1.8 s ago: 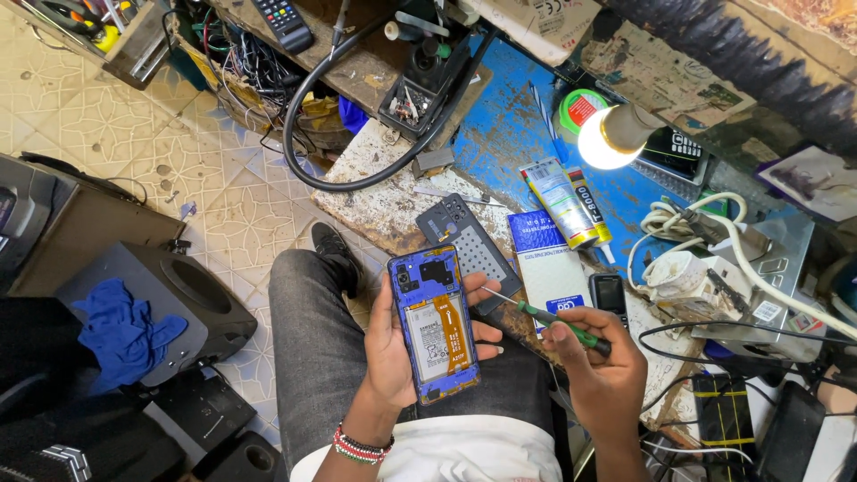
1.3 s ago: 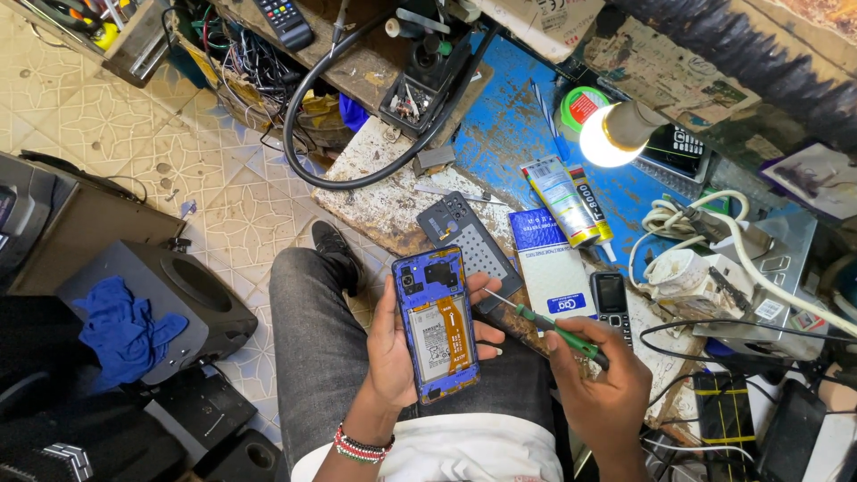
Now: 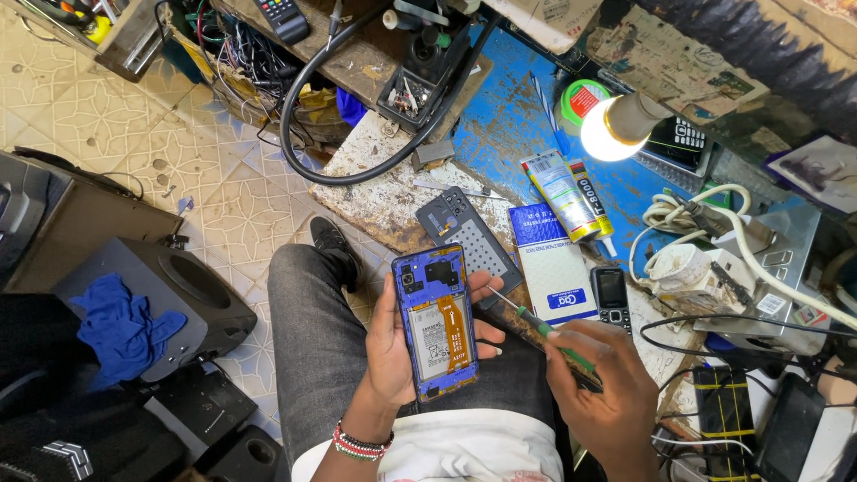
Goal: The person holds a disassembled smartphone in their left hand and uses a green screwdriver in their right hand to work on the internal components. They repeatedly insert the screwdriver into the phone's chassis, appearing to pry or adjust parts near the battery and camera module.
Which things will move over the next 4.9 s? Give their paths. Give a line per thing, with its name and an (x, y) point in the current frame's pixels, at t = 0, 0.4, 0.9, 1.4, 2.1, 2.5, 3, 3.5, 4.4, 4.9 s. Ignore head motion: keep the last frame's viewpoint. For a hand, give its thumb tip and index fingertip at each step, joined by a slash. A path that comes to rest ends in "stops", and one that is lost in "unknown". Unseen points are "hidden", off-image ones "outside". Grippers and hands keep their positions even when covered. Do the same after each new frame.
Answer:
opened blue smartphone: (435, 321) (438, 325) (450, 333) (452, 332) (443, 335) (445, 335) (441, 336) (431, 322) (438, 311) (437, 313)
green-handled screwdriver: (549, 335) (555, 330) (535, 332) (531, 332) (526, 333) (525, 332) (523, 329) (536, 288) (545, 311) (545, 309)
left hand: (387, 277)/(486, 275) (393, 280)/(474, 261) (415, 289)/(491, 290) (425, 296)/(495, 315) (421, 296)/(484, 320) (424, 299)/(487, 323) (426, 300)/(481, 326) (391, 279)/(467, 272) (388, 267)/(481, 262) (388, 268)/(483, 265)
right hand: (551, 351)/(556, 336) (574, 353)/(577, 336) (553, 356)/(555, 340) (553, 353)/(555, 336) (538, 356)/(553, 331) (559, 343)/(544, 360) (538, 341)/(542, 343) (535, 297)/(542, 284) (554, 325)/(554, 320) (554, 329)/(553, 320)

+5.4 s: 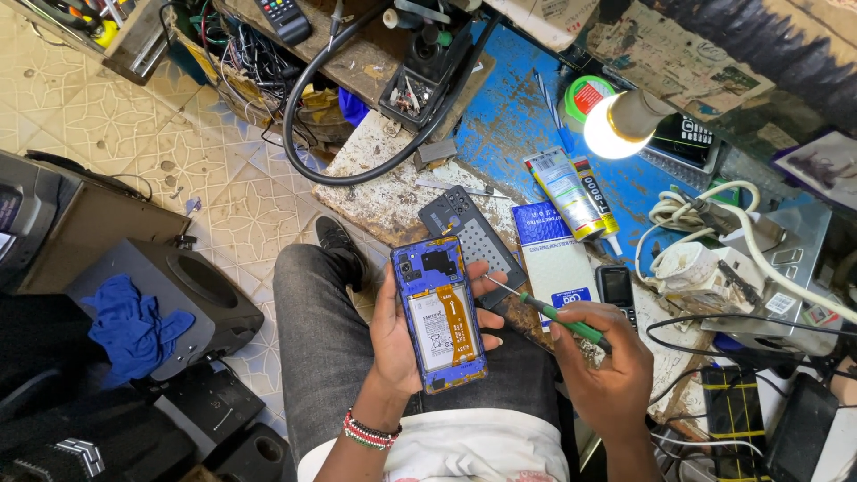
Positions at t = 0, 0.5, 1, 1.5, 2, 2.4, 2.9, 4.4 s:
opened blue smartphone: (439, 313) (438, 315) (438, 319) (431, 317) (415, 308) stops
green-handled screwdriver: (548, 311) (551, 314) (548, 322) (552, 332) (514, 402) (496, 403) (490, 395) (493, 391)
left hand: (388, 266)/(486, 264) (388, 270)/(486, 266) (391, 275)/(488, 274) (384, 268)/(463, 253) (370, 269)/(445, 247) (361, 272)/(436, 243) (370, 276)/(437, 251) (370, 277)/(443, 270)
right hand: (558, 328)/(562, 317) (563, 330)/(567, 319) (565, 340)/(554, 337) (567, 355)/(570, 339) (529, 422)/(525, 404) (510, 417)/(507, 406) (508, 404)/(517, 404) (490, 409)/(498, 377)

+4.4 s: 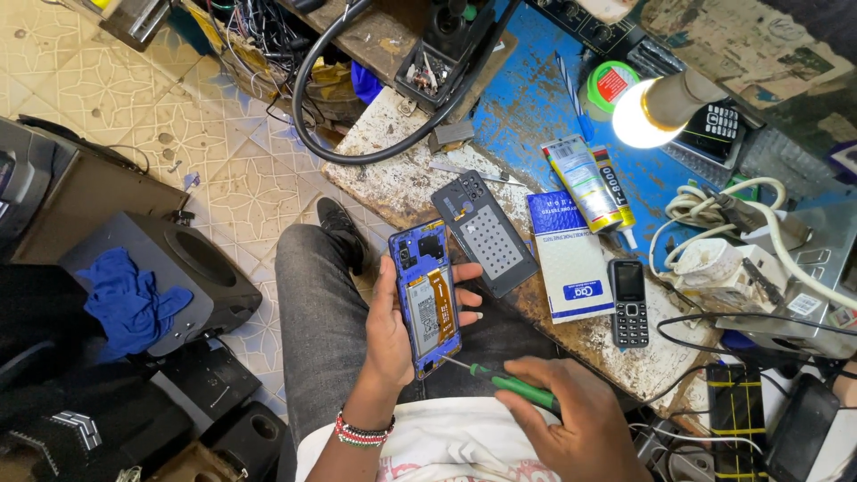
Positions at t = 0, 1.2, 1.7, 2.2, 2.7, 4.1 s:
opened blue smartphone: (426, 297) (440, 292) (444, 295) (447, 302) (447, 310) (454, 318)
green-handled screwdriver: (506, 383) (555, 266) (555, 281) (560, 301) (576, 306) (559, 316)
left hand: (384, 262)/(459, 258) (395, 249)/(474, 238) (393, 249)/(483, 238) (395, 255)/(494, 250) (401, 263)/(486, 253) (413, 272)/(501, 273)
right hand: (503, 400)/(512, 369) (554, 273)/(566, 265) (565, 293)/(574, 282) (568, 316)/(578, 305) (588, 325)/(594, 314) (575, 338)/(580, 324)

